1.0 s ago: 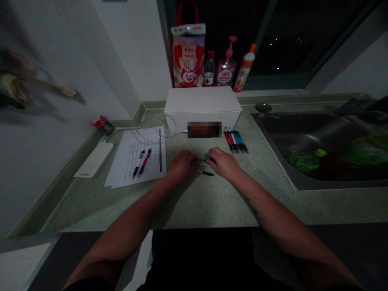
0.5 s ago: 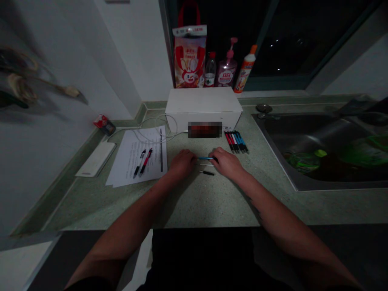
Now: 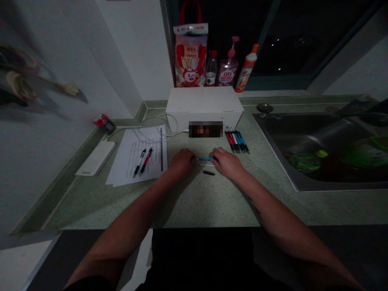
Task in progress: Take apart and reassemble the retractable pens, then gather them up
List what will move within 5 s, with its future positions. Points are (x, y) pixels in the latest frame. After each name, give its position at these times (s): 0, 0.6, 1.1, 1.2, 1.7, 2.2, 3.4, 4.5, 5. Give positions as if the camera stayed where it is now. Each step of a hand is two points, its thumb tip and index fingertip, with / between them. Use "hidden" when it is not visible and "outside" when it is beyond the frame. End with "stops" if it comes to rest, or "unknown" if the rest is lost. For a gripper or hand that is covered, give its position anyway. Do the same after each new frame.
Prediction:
blue retractable pen: (206, 159) (209, 154) (219, 149) (219, 148) (217, 150) (208, 155) (210, 153) (208, 159) (206, 160)
black pen grip section: (209, 173) (209, 173) (209, 173) (209, 173) (209, 173) (209, 173) (191, 152) (197, 158) (195, 159)
thin white pen refill: (206, 165) (206, 165) (208, 163) (207, 157) (204, 150) (202, 155) (202, 150) hidden hidden
left hand: (194, 159)/(195, 160) (196, 158)/(197, 153) (196, 161)/(198, 164) (196, 158)/(198, 160) (193, 153)/(197, 153) (195, 156)/(199, 156) (192, 153)/(196, 151) (198, 160)/(200, 158) (198, 162)/(200, 161)
right hand: (212, 160)/(210, 159) (212, 157)/(209, 155) (218, 151)/(215, 146) (219, 151)/(215, 145) (219, 152)/(213, 148) (212, 157)/(206, 154) (218, 156)/(206, 150) (208, 161)/(204, 159) (207, 161)/(202, 160)

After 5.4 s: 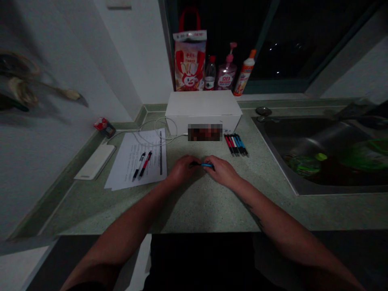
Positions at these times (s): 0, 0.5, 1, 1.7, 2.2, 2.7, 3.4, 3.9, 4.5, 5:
blue retractable pen: (206, 165) (204, 161) (204, 161) (204, 162) (205, 161) (212, 162) (212, 162) (211, 155) (211, 155) (216, 150)
left hand: (197, 166)/(200, 164) (196, 159)/(197, 162) (196, 159)/(195, 160) (197, 161)/(197, 162) (195, 161)/(195, 158) (208, 178)/(203, 177) (206, 177)/(203, 176) (200, 164)/(197, 163) (196, 164)/(199, 165) (202, 169)/(202, 167)
right hand: (204, 168)/(203, 163) (206, 163)/(204, 163) (206, 162)/(204, 162) (206, 163)/(203, 163) (207, 161)/(205, 159) (212, 153)/(211, 147) (212, 153)/(212, 144) (216, 149)/(216, 143) (216, 149)/(216, 146) (212, 151)/(210, 151)

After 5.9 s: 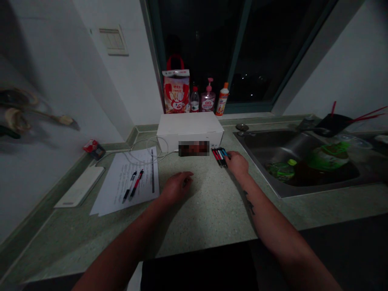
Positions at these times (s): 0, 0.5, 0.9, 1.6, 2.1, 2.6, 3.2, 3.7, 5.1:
red retractable pen: (137, 184) (137, 184) (158, 181) (192, 176) (195, 170) (194, 173) (195, 173) (195, 175) (200, 170)
left hand: (189, 181)/(192, 176) (188, 180)/(192, 174) (145, 169)/(142, 168) (189, 180)/(192, 177) (185, 174)/(187, 172) (186, 175)/(188, 174) (187, 175)/(189, 174) (188, 177)/(191, 175) (179, 176)/(181, 175)
right hand: (227, 156)/(227, 154) (230, 155)/(230, 155) (230, 154)/(230, 152) (193, 179)/(190, 178) (201, 163)/(204, 170) (199, 167)/(199, 169) (197, 174)/(197, 172) (197, 173)/(196, 174) (200, 170)/(196, 169)

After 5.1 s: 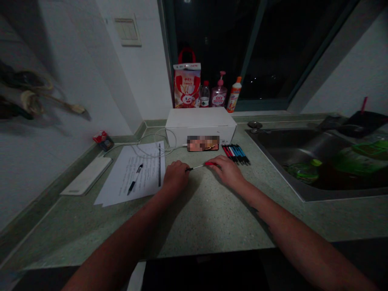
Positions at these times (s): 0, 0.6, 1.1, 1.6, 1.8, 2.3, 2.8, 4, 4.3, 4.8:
red retractable pen: (210, 164) (207, 172) (209, 171) (208, 174) (207, 172) (205, 172) stops
black pen grip section: (189, 169) hidden hidden hidden (185, 171) (189, 170) (200, 169) (192, 167) (193, 170) (195, 174)
thin white pen refill: (198, 167) (201, 168) (201, 168) (201, 168) (201, 168) (198, 168) hidden (203, 168) (205, 170) (203, 180)
left hand: (187, 171)/(188, 170) (197, 175)/(199, 172) (197, 177)/(198, 177) (197, 178)/(199, 179) (202, 179)/(202, 181) (188, 172)/(188, 171) (196, 172)/(197, 171) (194, 170)/(195, 168) (195, 172)/(197, 173) (195, 177)/(197, 178)
right hand: (209, 165)/(206, 164) (210, 171)/(205, 171) (210, 172)/(205, 172) (212, 175)/(209, 174) (208, 173)/(205, 173) (207, 172)/(204, 171) (204, 170)/(202, 168) (210, 168)/(209, 170) (213, 170)/(211, 172) (215, 179)/(213, 181)

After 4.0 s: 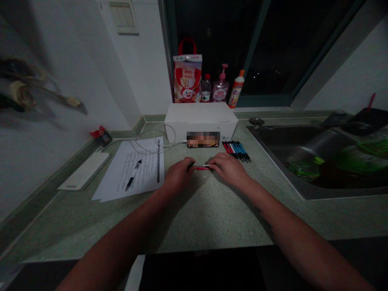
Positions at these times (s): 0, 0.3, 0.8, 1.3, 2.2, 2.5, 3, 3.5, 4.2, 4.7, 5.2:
black pen grip section: (192, 164) (192, 167) (194, 171) (194, 168) (207, 166) (206, 167) (208, 168) (209, 180) (206, 183) (208, 176) (207, 167)
thin white pen refill: (202, 166) (205, 168) (203, 177) stops
left hand: (194, 167)/(195, 165) (194, 169)/(196, 170) (195, 174)/(196, 176) (196, 168)/(197, 169) (198, 169)/(198, 178) stops
right hand: (210, 166)/(209, 167) (212, 167)/(211, 169) (215, 177)/(212, 179) (210, 174)/(209, 175) (208, 167)/(206, 166) (206, 169)/(203, 168) (205, 170)/(201, 170) (205, 185)/(202, 182) (208, 173)/(207, 174) (207, 180)/(205, 178) (207, 170)/(207, 169)

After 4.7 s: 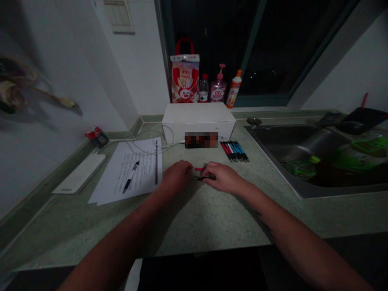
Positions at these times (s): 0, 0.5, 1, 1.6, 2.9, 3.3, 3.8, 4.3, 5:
black pen grip section: (206, 177) (206, 168) (205, 168) (205, 167) (206, 172) (209, 186) stops
left hand: (189, 171)/(192, 172) (197, 171)/(197, 171) (198, 170)/(198, 170) (198, 168)/(197, 168) (199, 175)/(201, 175) (198, 180)/(200, 180) (190, 174)/(192, 179) (194, 177)/(196, 182) (194, 171)/(196, 173)
right hand: (206, 180)/(204, 179) (206, 171)/(206, 169) (205, 170)/(204, 170) (204, 169)/(203, 167) (206, 168)/(206, 172) (210, 176)/(209, 178) (211, 176)/(211, 178) (209, 177)/(209, 179) (211, 169)/(209, 169)

